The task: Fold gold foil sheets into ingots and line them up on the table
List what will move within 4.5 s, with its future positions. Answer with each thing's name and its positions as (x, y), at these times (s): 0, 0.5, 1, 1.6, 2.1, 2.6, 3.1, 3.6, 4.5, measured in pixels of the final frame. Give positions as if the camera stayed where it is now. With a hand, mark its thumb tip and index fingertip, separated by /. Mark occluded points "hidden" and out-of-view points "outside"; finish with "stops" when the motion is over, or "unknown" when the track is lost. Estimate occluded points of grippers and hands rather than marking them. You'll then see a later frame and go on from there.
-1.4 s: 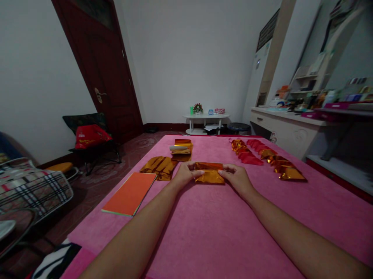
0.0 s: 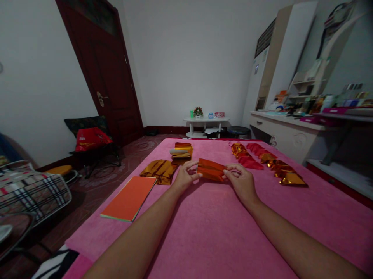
gold foil sheet with white backing: (211, 170) (206, 165) (202, 167) (203, 177) (203, 195) (216, 159) (208, 175) (207, 172) (208, 167)
left hand: (203, 175)/(200, 162) (191, 166)/(197, 159) (188, 160)/(196, 159) (192, 163)/(199, 164) (202, 171)/(209, 181) (207, 176)/(198, 159) (205, 186)/(205, 180) (204, 177)/(201, 180) (202, 170)/(199, 168)
right hand: (224, 170)/(228, 171) (223, 176)/(221, 176) (222, 179)/(217, 178) (227, 173)/(222, 161) (215, 181)/(216, 181) (232, 170)/(229, 169) (223, 185)/(216, 186) (219, 175)/(220, 180) (211, 173)/(209, 168)

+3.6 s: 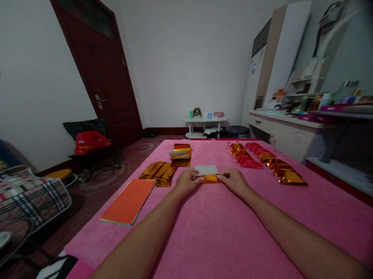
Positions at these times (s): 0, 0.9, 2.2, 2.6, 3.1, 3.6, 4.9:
gold foil sheet with white backing: (207, 173) (207, 168) (206, 166) (204, 163) (206, 163) (206, 162) (205, 171)
left hand: (203, 178)/(201, 181) (201, 171)/(199, 169) (199, 173)/(198, 167) (199, 172)/(199, 170) (199, 170)/(199, 172) (199, 170)/(198, 173) (198, 176)/(197, 174)
right hand: (219, 176)/(220, 181) (210, 174)/(209, 169) (216, 167)/(216, 165) (215, 168)/(215, 168) stops

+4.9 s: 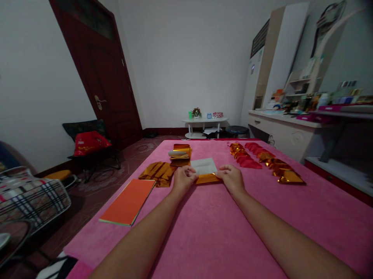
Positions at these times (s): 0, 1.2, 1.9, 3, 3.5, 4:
left hand: (198, 176)/(196, 174) (205, 182)/(206, 181) (200, 184)/(206, 181) (226, 205)/(219, 181) (210, 205)/(207, 183) (203, 191)/(200, 179)

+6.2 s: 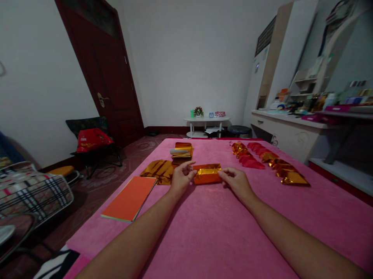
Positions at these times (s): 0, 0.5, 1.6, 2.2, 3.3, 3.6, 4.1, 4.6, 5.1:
gold foil sheet with white backing: (207, 174) (210, 173) (210, 172) (210, 170) (211, 174) (213, 174) (214, 177) stops
left hand: (197, 171)/(196, 162) (198, 168)/(192, 159) (202, 172)/(202, 167) (202, 171)/(204, 170) (203, 174)/(206, 173) (204, 173)/(207, 174) (201, 172)/(202, 172) stops
right hand: (219, 172)/(220, 176) (221, 170)/(220, 170) (220, 171)/(219, 167) (220, 171)/(222, 160) (222, 171)/(223, 170) (224, 171)/(226, 171) (225, 170)/(228, 168) (226, 170)/(230, 166) (227, 168)/(232, 165)

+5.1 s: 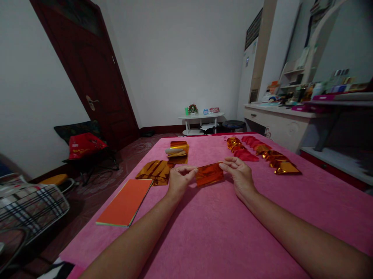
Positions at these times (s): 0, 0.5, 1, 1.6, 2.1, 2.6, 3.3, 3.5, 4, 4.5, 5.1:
gold foil sheet with white backing: (209, 174) (210, 174) (213, 186) (211, 189) (210, 188) (210, 190) (206, 188) (210, 188) (211, 187) (203, 178) (203, 180)
left hand: (197, 170)/(198, 170) (197, 170)/(197, 172) (199, 177)/(195, 178) (198, 185)/(202, 182) (202, 184)/(208, 183) (196, 189)/(201, 181) (197, 191)/(196, 189) (196, 189)/(196, 188) (204, 189)/(199, 181) (200, 171)/(197, 172) (202, 171)/(200, 173)
right hand: (221, 163)/(226, 160) (221, 164)/(226, 160) (219, 172)/(222, 166) (221, 179)/(218, 178) (219, 180)/(218, 180) (220, 180)/(218, 180) (205, 200)/(207, 189) (220, 186)/(228, 188) (214, 186)/(215, 181) (209, 174)/(210, 173) (205, 174)/(207, 173)

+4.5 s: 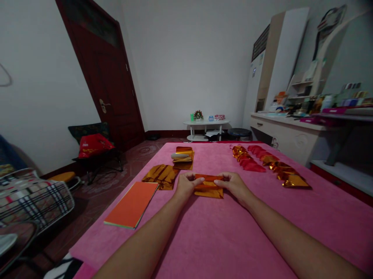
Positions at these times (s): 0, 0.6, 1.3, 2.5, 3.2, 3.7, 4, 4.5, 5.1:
gold foil sheet with white backing: (209, 186) (209, 188) (209, 187) (210, 182) (212, 180) (205, 169) (207, 174) (208, 194) (213, 186)
left hand: (206, 178)/(203, 180) (208, 178)/(205, 181) (203, 174)/(203, 184) (204, 176)/(201, 183) (205, 179)/(208, 179) (204, 175)/(202, 181) (198, 171)/(197, 176) (205, 173)/(205, 183) (204, 189)/(215, 174)
right hand: (214, 182)/(216, 181) (211, 182)/(213, 181) (214, 175)/(215, 181) (216, 177)/(222, 184) (220, 176)/(219, 180) (218, 169)/(215, 171) (214, 182)/(213, 182) (210, 181)/(209, 180) (217, 172)/(219, 177)

